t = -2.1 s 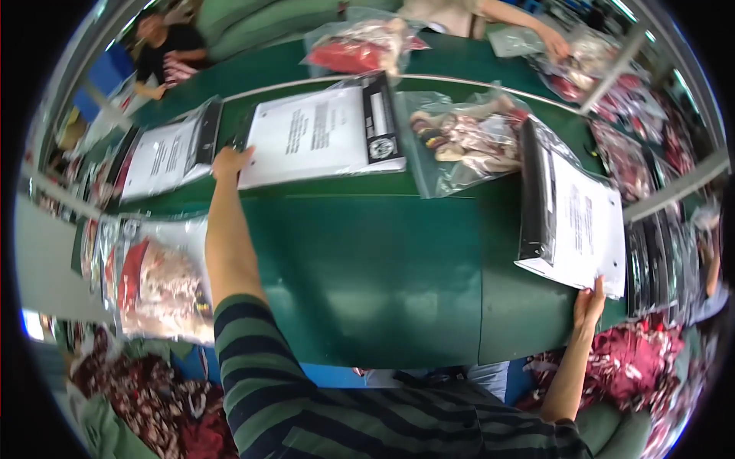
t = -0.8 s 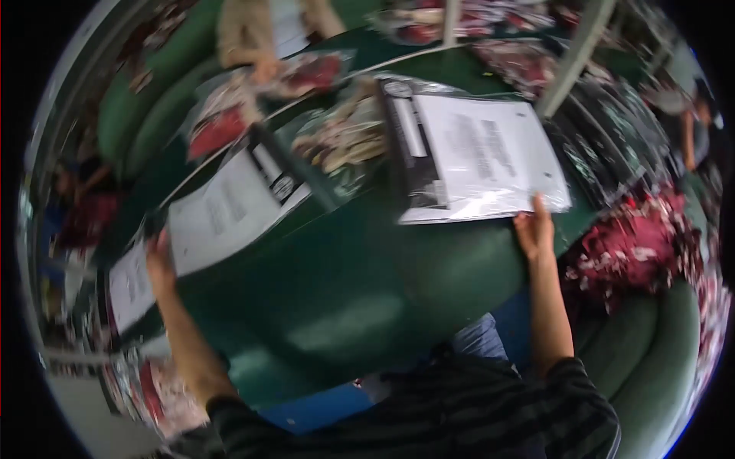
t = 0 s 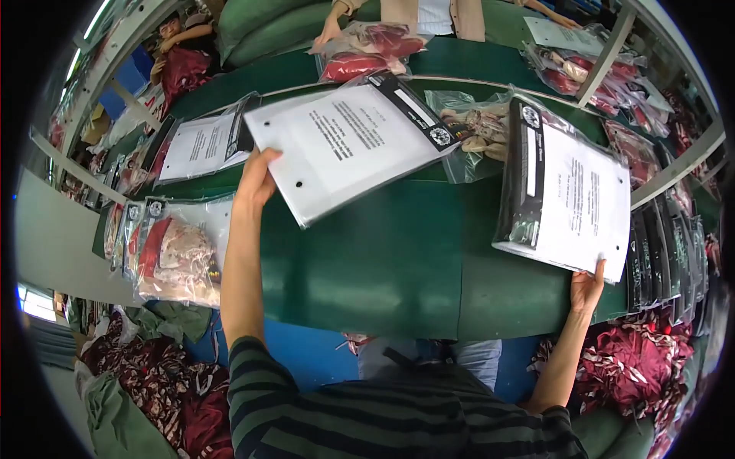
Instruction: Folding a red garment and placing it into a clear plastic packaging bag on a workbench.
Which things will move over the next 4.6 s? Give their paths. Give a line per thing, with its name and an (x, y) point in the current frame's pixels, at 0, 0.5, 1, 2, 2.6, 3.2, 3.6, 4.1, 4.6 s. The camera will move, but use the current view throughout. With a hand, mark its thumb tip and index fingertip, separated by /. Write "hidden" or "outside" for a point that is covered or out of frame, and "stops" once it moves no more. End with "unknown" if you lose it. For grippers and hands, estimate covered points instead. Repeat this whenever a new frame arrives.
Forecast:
stack of clear packaging bags with white inserts: (565, 197) (462, 223) (391, 273) (450, 241) (455, 238) (415, 248) (498, 212) hidden hidden
stack of clear packaging bags with white inserts: (348, 140) (357, 283) (382, 288) (443, 254) (456, 254) (415, 264) (489, 225) hidden hidden
left hand: (277, 156)/(282, 142) (302, 260)/(308, 248) (279, 257)/(312, 259) (435, 323)/(425, 309) (400, 285)/(394, 262) (366, 276)/(352, 256) (394, 266)/(368, 218) unknown
right hand: (602, 262)/(598, 250) (504, 108)/(495, 100) (361, 204)/(347, 194) (529, 289)/(513, 282) (515, 255)/(513, 225) (496, 272)/(494, 255) (557, 313)/(574, 276) unknown

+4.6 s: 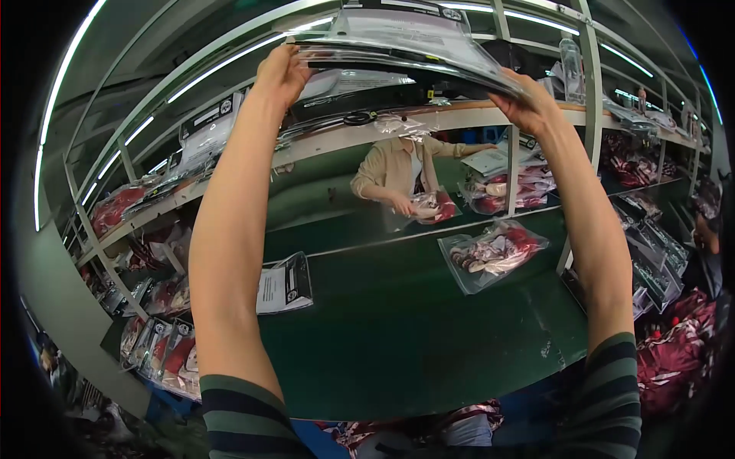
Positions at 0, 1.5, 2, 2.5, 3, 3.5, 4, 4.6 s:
stack of clear packaging bags with white inserts: (279, 287) (279, 287) (276, 291) (286, 293) (366, 313) (438, 340) (465, 343) (449, 323)
clear bag with red-haired cream mask: hidden hidden hidden (257, 288) (257, 288) (257, 288) (262, 291) (257, 317)

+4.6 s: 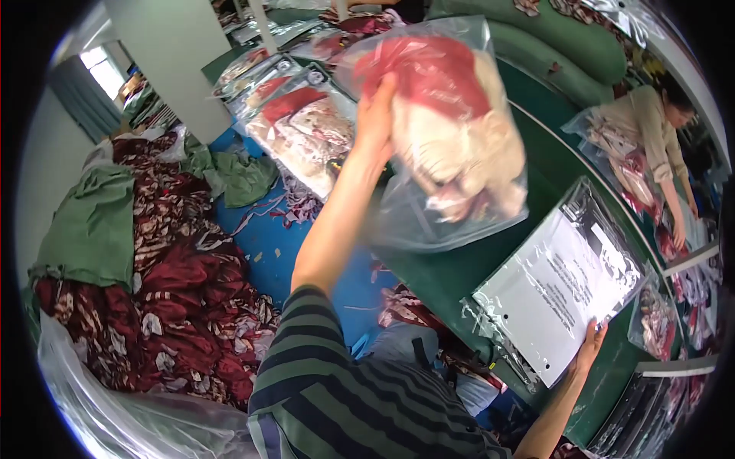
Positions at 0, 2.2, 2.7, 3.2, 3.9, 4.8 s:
clear bag with red-haired cream mask: (442, 126) hidden (324, 128) (346, 137) (356, 135) (338, 163)
right hand: (593, 324)/(597, 317) (493, 373)/(486, 357) (483, 359)/(495, 350) (467, 339)/(478, 325) (479, 371)/(485, 361) (478, 364)/(486, 357)

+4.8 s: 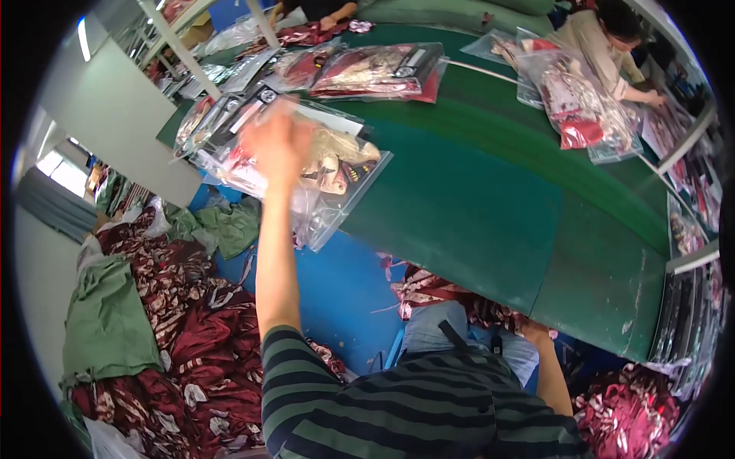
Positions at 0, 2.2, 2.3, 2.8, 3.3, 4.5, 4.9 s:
red satin garment with white stripes: (477, 308) (600, 371) (602, 365) (610, 310) (625, 318) (562, 395) (600, 380)
left hand: (283, 140)/(269, 122) (402, 199)/(422, 173) (379, 128)/(388, 106) (320, 32)/(331, 23) (360, 288)/(388, 273) (579, 382)/(568, 387) (635, 391)/(630, 387)

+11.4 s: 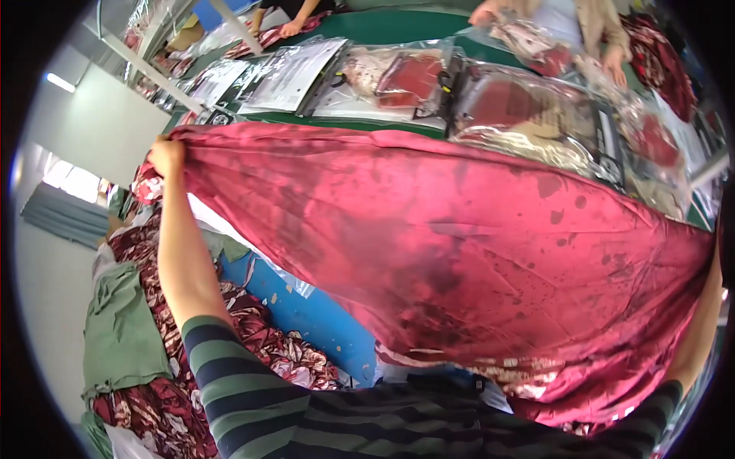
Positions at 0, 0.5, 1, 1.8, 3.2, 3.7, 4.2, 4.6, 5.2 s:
red satin garment with white stripes: (442, 247) (414, 258) (394, 248) (573, 326) (542, 317) (544, 313) (543, 301) (533, 301) (519, 330)
left hand: (174, 144)/(173, 142) (221, 158)/(219, 144) (170, 185)/(168, 197) (504, 312)/(513, 293) (432, 316)/(433, 301) (467, 208)/(467, 192) (433, 178)/(426, 175) (416, 188)/(408, 180) (393, 207)/(393, 190)

